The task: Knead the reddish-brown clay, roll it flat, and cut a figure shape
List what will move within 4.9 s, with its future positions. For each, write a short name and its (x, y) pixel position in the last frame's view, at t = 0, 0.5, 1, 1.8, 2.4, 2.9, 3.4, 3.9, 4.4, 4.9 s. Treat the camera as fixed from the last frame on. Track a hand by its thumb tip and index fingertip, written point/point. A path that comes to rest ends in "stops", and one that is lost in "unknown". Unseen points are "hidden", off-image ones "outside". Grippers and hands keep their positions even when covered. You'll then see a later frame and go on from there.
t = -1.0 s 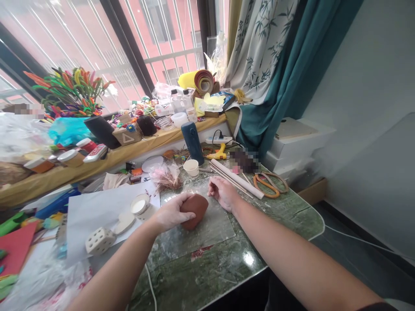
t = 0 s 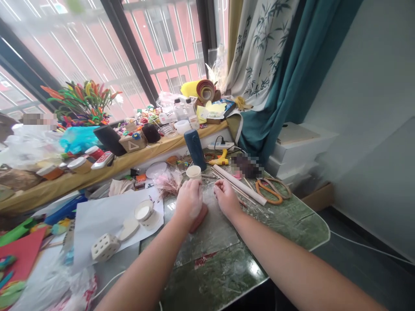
reddish-brown clay slab: (198, 216) (199, 215) (195, 218) (195, 218) (190, 220) (182, 224) (178, 228) (175, 233) (180, 218) (184, 223)
left hand: (202, 193)/(206, 192) (201, 192)/(204, 189) (176, 182)/(190, 183) (179, 190)/(184, 193) (193, 243)/(189, 204) (192, 244)/(183, 201) (192, 242)/(181, 200) (183, 238)/(172, 198) (177, 221)/(186, 213) (183, 225)/(190, 215)
right hand: (215, 188)/(215, 186) (214, 190)/(213, 188) (213, 190)/(212, 189) (213, 188)/(213, 191) (190, 186)/(198, 199) (177, 189)/(188, 199) (168, 202)/(179, 211) (163, 213)/(175, 221) (169, 226)/(182, 237) (185, 192)/(194, 203)

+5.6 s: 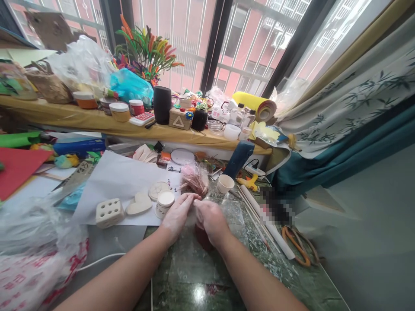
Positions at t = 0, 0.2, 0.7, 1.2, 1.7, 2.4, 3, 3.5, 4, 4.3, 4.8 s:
reddish-brown clay slab: (215, 226) (216, 225) (207, 232) (209, 233) (214, 228) (214, 229) (215, 229) (216, 230) (215, 232) (222, 226) (220, 230)
left hand: (195, 195)/(199, 197) (195, 195)/(199, 199) (201, 202)/(203, 203) (205, 207)/(207, 206) (212, 261)/(215, 211) (214, 259)/(218, 213) (212, 258)/(221, 214) (214, 261)/(218, 209) (211, 236)/(215, 221) (218, 227)/(217, 219) (218, 229)/(216, 221)

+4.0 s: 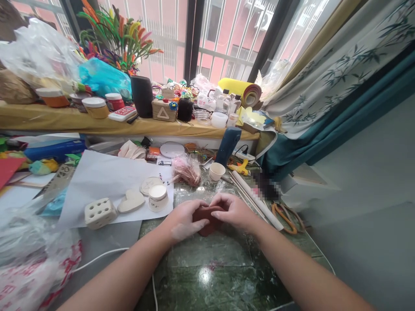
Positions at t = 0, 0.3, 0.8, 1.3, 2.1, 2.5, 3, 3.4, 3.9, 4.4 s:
reddish-brown clay slab: (208, 218) (214, 211) (213, 215) (202, 208) (260, 204) (196, 220) (243, 203) (197, 217) (244, 206) (233, 212)
left hand: (206, 222)/(209, 208) (211, 212)/(210, 206) (211, 215)/(210, 207) (181, 191)/(205, 194) (183, 192)/(200, 188) (185, 195)/(208, 197) (193, 197)/(203, 191) (182, 194)/(200, 189) (194, 200)/(206, 193) (199, 213)/(203, 187)
right hand: (214, 215)/(213, 208) (224, 203)/(219, 198) (221, 210)/(213, 204) (215, 237)/(214, 211) (276, 203)/(257, 187) (207, 231)/(209, 204) (259, 200)/(242, 189) (197, 227)/(204, 196) (261, 201)/(238, 187) (220, 206)/(204, 198)

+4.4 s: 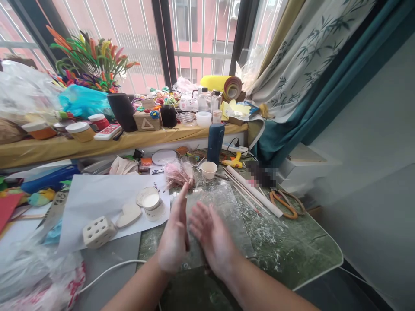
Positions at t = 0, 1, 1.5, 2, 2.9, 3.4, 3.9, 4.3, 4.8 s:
reddish-brown clay slab: (221, 211) (202, 226) (186, 228) (212, 213) (252, 192) (219, 207) (189, 221) (203, 229) (185, 232)
left hand: (183, 219)/(189, 191) (205, 228)/(199, 196) (180, 200)/(204, 201) unknown
right hand: (209, 207)/(195, 201) (212, 206)/(191, 207) (194, 248)/(192, 205) (225, 198)/(209, 195) (256, 196)/(244, 178) (210, 211)/(193, 211) (197, 235)/(203, 194) (213, 204)/(194, 208) (188, 240)/(193, 202)

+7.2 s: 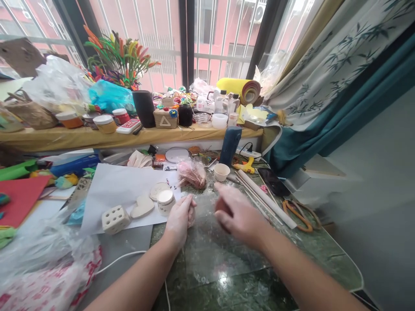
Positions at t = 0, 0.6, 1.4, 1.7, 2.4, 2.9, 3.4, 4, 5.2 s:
reddish-brown clay slab: (244, 211) (220, 220) (220, 217) (220, 214) (215, 217) (220, 220) (215, 222) hidden (216, 223)
left hand: (195, 193)/(195, 205) (224, 252)/(222, 207) (223, 234)/(221, 236) (221, 228)/(224, 219) (210, 208)/(207, 199) (224, 234)/(224, 203) (207, 209)/(204, 186) (193, 196)/(196, 185) (210, 216)/(217, 201)

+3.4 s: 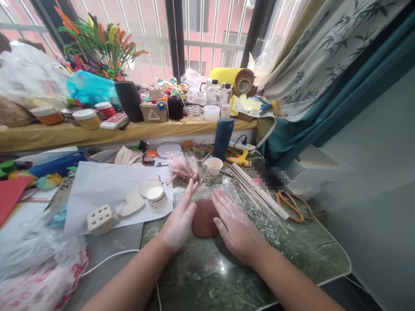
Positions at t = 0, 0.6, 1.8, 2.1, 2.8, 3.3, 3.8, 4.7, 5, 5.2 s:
thin wooden stick: hidden hidden (213, 204) (214, 205) (213, 208) (213, 210) (216, 215) (214, 224) (208, 230) (206, 231)
left hand: (197, 206)/(194, 182) (183, 193)/(187, 181) (201, 212)/(208, 196) (203, 215)/(209, 201) (203, 220)/(207, 207) (207, 224)/(208, 209) (214, 233)/(213, 208) (218, 252)/(214, 218) (215, 261)/(207, 230) (211, 265)/(206, 233)
right hand: (215, 220)/(212, 194) (184, 234)/(190, 203) (235, 219)/(218, 205) (233, 219)/(217, 207) (231, 220)/(216, 209) (230, 223)/(216, 210) (228, 227)/(215, 212) (224, 238)/(214, 222) (219, 248)/(210, 230) (218, 253)/(206, 233)

